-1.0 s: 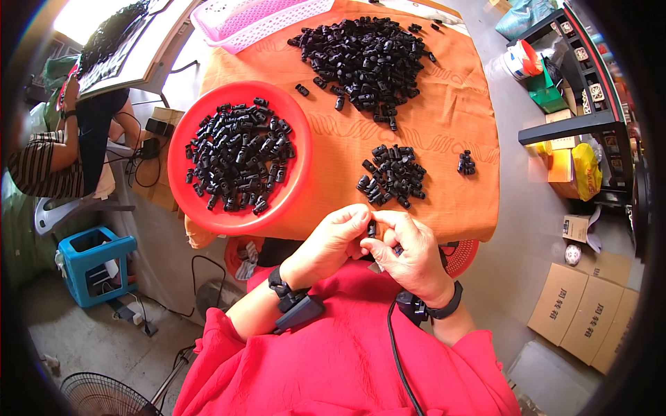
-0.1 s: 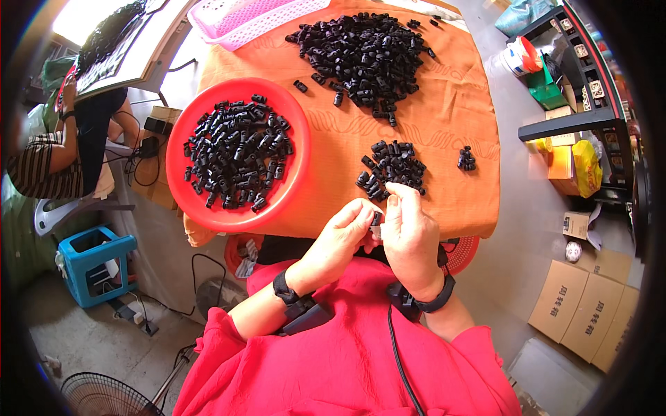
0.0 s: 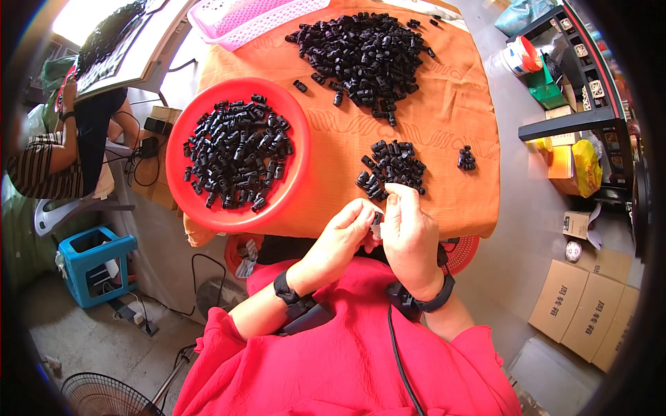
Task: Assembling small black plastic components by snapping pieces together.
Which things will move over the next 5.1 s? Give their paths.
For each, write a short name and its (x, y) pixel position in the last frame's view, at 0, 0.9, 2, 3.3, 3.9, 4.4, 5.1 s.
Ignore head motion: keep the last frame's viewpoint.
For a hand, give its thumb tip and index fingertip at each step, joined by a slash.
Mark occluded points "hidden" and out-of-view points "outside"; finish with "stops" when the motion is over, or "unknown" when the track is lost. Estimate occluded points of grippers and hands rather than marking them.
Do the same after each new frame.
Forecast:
small flat metal blade: (378, 233) (377, 233) (386, 232) (385, 234) (388, 228) (388, 247) (388, 244)
left hand: (369, 210)/(381, 219) (370, 212)/(376, 224) (370, 212)/(379, 225) (370, 215)/(375, 228) (371, 217)/(375, 230) (367, 211)/(373, 225) (358, 187)/(360, 171)
right hand: (389, 202)/(390, 190) (388, 209)/(390, 195) (398, 204)/(397, 194) (396, 208)/(396, 195) (399, 205)/(399, 195) (384, 216)/(385, 217) (389, 213)/(389, 214)

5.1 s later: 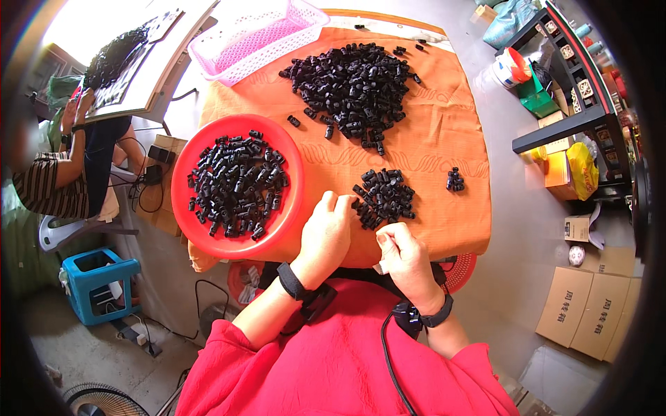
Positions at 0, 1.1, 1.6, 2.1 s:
small flat metal blade: (381, 267) (379, 282) (380, 287) (382, 287)
left hand: (351, 214)/(352, 200) (357, 240)/(358, 253) (359, 242)/(363, 257) (359, 245)/(368, 253)
right hand: (380, 238)/(381, 239) (365, 262)/(370, 234) (369, 262)/(372, 238) (373, 261)/(380, 250)

